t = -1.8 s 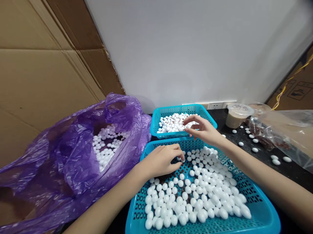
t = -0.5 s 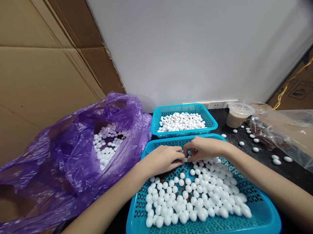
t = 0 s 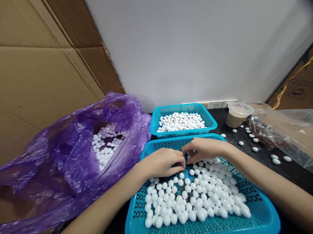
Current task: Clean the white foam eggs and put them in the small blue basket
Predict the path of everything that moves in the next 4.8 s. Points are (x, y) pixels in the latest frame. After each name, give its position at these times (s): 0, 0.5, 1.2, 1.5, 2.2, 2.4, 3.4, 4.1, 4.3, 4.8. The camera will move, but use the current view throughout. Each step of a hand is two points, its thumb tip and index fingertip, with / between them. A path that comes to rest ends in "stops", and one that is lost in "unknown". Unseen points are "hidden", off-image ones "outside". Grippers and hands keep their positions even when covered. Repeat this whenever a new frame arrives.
white foam egg: hidden hidden (186, 162) (182, 159) (182, 166) (182, 166) (183, 168) (187, 149) (185, 142) (180, 133)
left hand: (183, 169)/(184, 171) (182, 166)/(183, 170) (182, 163)/(189, 161) (181, 162)/(183, 160) (181, 167)/(183, 168) (181, 167)/(183, 168) (181, 169)/(182, 170) (187, 152)/(186, 150) (185, 144)/(184, 143) (180, 136)/(181, 138)
right hand: (189, 164)/(184, 162) (190, 162)/(187, 161) (191, 164)/(188, 162) (191, 161)/(185, 158) (189, 165)/(187, 162) (190, 165)/(187, 162) (189, 162)/(186, 162) (183, 138)/(182, 139) (183, 132)/(182, 135) (183, 138)/(180, 132)

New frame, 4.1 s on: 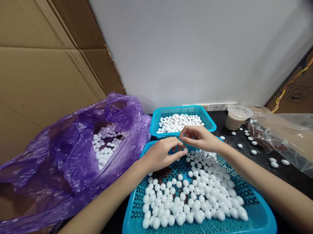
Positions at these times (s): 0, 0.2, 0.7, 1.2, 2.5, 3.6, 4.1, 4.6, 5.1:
white foam egg: (186, 150) (185, 143) (179, 135) (179, 134) hidden hidden hidden hidden hidden
left hand: (186, 153)/(185, 152) (184, 146)/(184, 145) (179, 137)/(180, 139) (178, 137)/(178, 136) (180, 172)/(183, 171) (181, 167)/(181, 169) (177, 158)/(180, 160) (174, 156)/(177, 155) (174, 160)/(176, 157)
right hand: (182, 139)/(181, 141) (182, 133)/(181, 136) (182, 140)/(179, 134) (183, 138)/(182, 132) (183, 136)/(181, 133) (182, 138)/(181, 136) (183, 144)/(181, 144) (192, 161)/(189, 159) (189, 160)/(184, 158)

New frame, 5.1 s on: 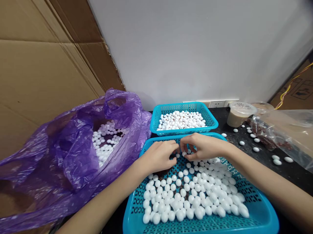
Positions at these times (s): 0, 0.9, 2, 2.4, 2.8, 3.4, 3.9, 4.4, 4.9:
white foam egg: hidden (183, 163) (180, 159) (178, 157) (187, 148) (187, 152) (188, 152) (186, 149) (184, 145)
left hand: (174, 157)/(177, 155) (174, 146)/(177, 144) (175, 146)/(177, 144) (174, 138)/(175, 137) (187, 165)/(183, 143) (188, 160)/(190, 148) (185, 158)/(192, 148) (184, 155)/(185, 145) (182, 149)/(185, 142)
right hand: (189, 157)/(184, 155) (187, 164)/(183, 167) (188, 163)/(187, 172) (183, 161)/(178, 159) (190, 150)/(185, 147) (189, 153)/(186, 150) (189, 151)/(186, 151) (186, 147)/(185, 149) (184, 143)/(185, 145)

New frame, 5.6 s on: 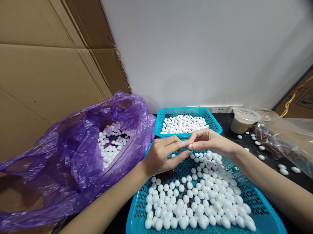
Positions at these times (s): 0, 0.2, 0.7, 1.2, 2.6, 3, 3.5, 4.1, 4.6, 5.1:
white foam egg: (191, 146) (190, 146) (188, 134) hidden hidden hidden hidden hidden hidden hidden
white foam egg: (189, 179) (189, 179) (189, 179) (189, 179) (191, 178) (193, 161) (195, 137) (192, 133) stops
left hand: (189, 152)/(193, 144) (187, 151)/(192, 143) (186, 146)/(188, 133) (181, 155)/(185, 155) (179, 178)/(182, 181) (185, 168)/(188, 168) (187, 156)/(188, 157) (189, 179)/(204, 173) (193, 190)/(207, 179) (188, 174)/(198, 174)
right hand: (191, 148)/(189, 147) (191, 148)/(190, 147) (190, 136)/(188, 136) (187, 136)/(185, 134) (196, 183)/(191, 177) (196, 169)/(194, 159) (195, 141)/(196, 135) (191, 135)/(192, 133) stops

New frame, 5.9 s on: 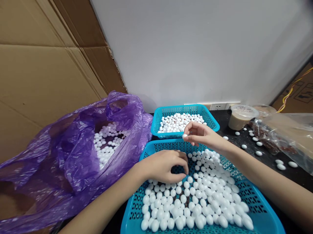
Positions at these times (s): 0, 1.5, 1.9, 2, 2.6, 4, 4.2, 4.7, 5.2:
white foam egg: (185, 136) (185, 136) (186, 131) (185, 132) (184, 135) (182, 140) (182, 141) (184, 147) (185, 150)
left hand: (184, 176)/(188, 178) (183, 168)/(185, 170) (184, 148)/(186, 145) (183, 144)/(183, 141) (180, 142)/(182, 139) (185, 153)/(176, 153) (185, 153)/(176, 153) (188, 156)/(186, 143) (188, 160)/(187, 148)
right hand: (184, 141)/(186, 136) (185, 141)/(186, 136) (186, 134)/(186, 131) (187, 134)/(185, 131) (186, 137)/(182, 136) (185, 141)/(180, 139) (185, 142)/(180, 142) (187, 148)/(182, 145) (188, 151)/(182, 149)

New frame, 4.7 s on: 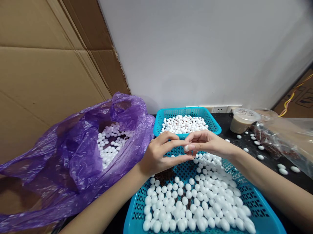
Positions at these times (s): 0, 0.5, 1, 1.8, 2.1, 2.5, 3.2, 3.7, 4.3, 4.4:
white foam egg: (179, 161) (179, 161) (179, 161) (179, 161) (179, 161) (179, 161) (179, 163) (180, 166) (184, 157) (184, 150)
left hand: (191, 158)/(189, 144) (190, 162)/(190, 149) (189, 159)/(190, 149) (190, 158)/(192, 148) (187, 155)/(192, 148) (186, 148)/(187, 138) (178, 165)/(181, 164) (180, 167)/(183, 166) (184, 159)/(189, 157) (184, 151)/(187, 149)
right hand: (190, 149)/(185, 146) (190, 152)/(185, 150) (190, 153)/(186, 150) (191, 154)/(187, 151) (191, 153)/(186, 149) (194, 126)/(194, 122) (186, 145)/(185, 144) (198, 168)/(190, 169) (187, 164)/(189, 163) (186, 160)/(188, 160)

